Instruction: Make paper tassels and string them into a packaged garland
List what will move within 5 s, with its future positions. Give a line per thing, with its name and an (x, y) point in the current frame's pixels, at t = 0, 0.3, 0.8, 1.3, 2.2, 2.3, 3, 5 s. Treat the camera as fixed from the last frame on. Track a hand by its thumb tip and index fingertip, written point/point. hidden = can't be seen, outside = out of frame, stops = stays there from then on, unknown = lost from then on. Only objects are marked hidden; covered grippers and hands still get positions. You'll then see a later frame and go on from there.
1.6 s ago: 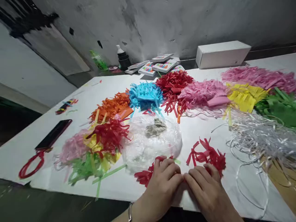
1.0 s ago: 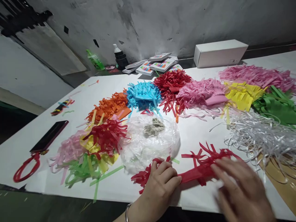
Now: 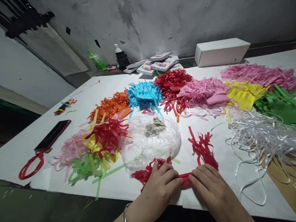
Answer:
red fringed tissue paper tassel: (185, 179) (186, 177) (186, 176) (183, 177) (188, 180) (188, 180) (188, 181) (157, 178)
left hand: (180, 180)/(183, 182) (176, 180)/(178, 186) (173, 178)/(179, 182) (180, 177)/(181, 180) (183, 181)/(182, 180) (182, 181)/(183, 181) (178, 179)/(181, 183) (154, 191)/(156, 187)
right hand: (198, 182)/(187, 179) (204, 175)/(198, 178) (202, 167)/(200, 173) (192, 180)/(184, 179) (205, 182)/(198, 182) stops

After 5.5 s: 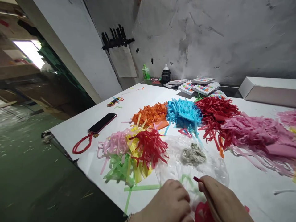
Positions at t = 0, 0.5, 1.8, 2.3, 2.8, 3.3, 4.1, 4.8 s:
red fringed tissue paper tassel: (203, 207) (197, 212) outside outside outside outside outside outside
left hand: (191, 212)/(189, 209) (168, 172)/(172, 174) (201, 205)/(199, 208) (207, 221)/outside outside outside (203, 212)/(199, 218) (174, 201)/(179, 205)
right hand: (204, 191)/(201, 198) (201, 200)/(199, 204) (211, 215)/outside outside outside outside (208, 221)/(197, 212) (190, 211)/(185, 211)

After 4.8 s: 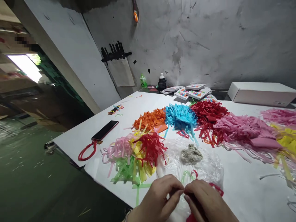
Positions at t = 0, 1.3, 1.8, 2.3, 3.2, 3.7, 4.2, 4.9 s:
red fringed tissue paper tassel: (192, 213) (141, 152) stops
blue fringed tissue paper sheet: (181, 117) (176, 94) (192, 158) (228, 199) (226, 213) (227, 221) outside outside
left hand: (176, 187)/(180, 190) (170, 82)/(170, 86) (182, 139)/(180, 150) (221, 200)/(219, 183) (227, 212)/(224, 198) (230, 219)/(227, 209) (218, 208)/(237, 201) (233, 216)/(233, 218)
right hand: (190, 193)/(186, 194) (197, 154)/(192, 157) (210, 147)/(210, 140) unknown

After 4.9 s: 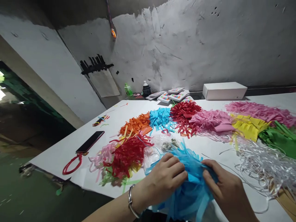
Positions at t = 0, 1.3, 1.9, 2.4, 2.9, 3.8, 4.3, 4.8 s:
blue fringed tissue paper sheet: (191, 181) (200, 150) (213, 178) (220, 186) (220, 181) (205, 186) (209, 190) (211, 190)
left hand: (184, 175)/(186, 178) (198, 160)/(202, 139) (223, 221)/(221, 191) (224, 183)/(210, 161) unknown
right hand: (205, 169)/(201, 165) (213, 158)/(206, 150) (229, 181)/(215, 167) (244, 185)/(236, 167) (246, 186)/(231, 169) (224, 205)/(212, 193) (234, 212)/(224, 202) (230, 195)/(225, 183)

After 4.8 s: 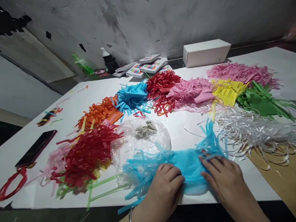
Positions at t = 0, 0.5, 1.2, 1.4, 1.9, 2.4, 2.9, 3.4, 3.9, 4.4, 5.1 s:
blue fringed tissue paper sheet: (187, 169) (187, 168) (189, 163) (184, 164) (183, 166) (185, 165) (185, 169) (182, 171) (181, 169) (180, 170) (181, 173)
left hand: (182, 182)/(188, 183) (178, 180)/(185, 182) (173, 154)/(172, 160) (174, 155)/(172, 161) (171, 154)/(172, 158) (182, 169)/(186, 167) (178, 176)/(184, 174) (178, 181)/(183, 178) (170, 171)/(172, 177) (174, 171)/(173, 169) (173, 173)/(174, 176)
right hand: (205, 170)/(202, 158) (207, 179)/(196, 174) (204, 152)/(201, 152) (199, 165)/(188, 159) (196, 169)/(185, 163) (195, 174)/(185, 168) (204, 177)/(191, 167) (199, 182)/(188, 176) (191, 163)/(193, 171) (188, 174)/(182, 173) (197, 172)/(193, 175)

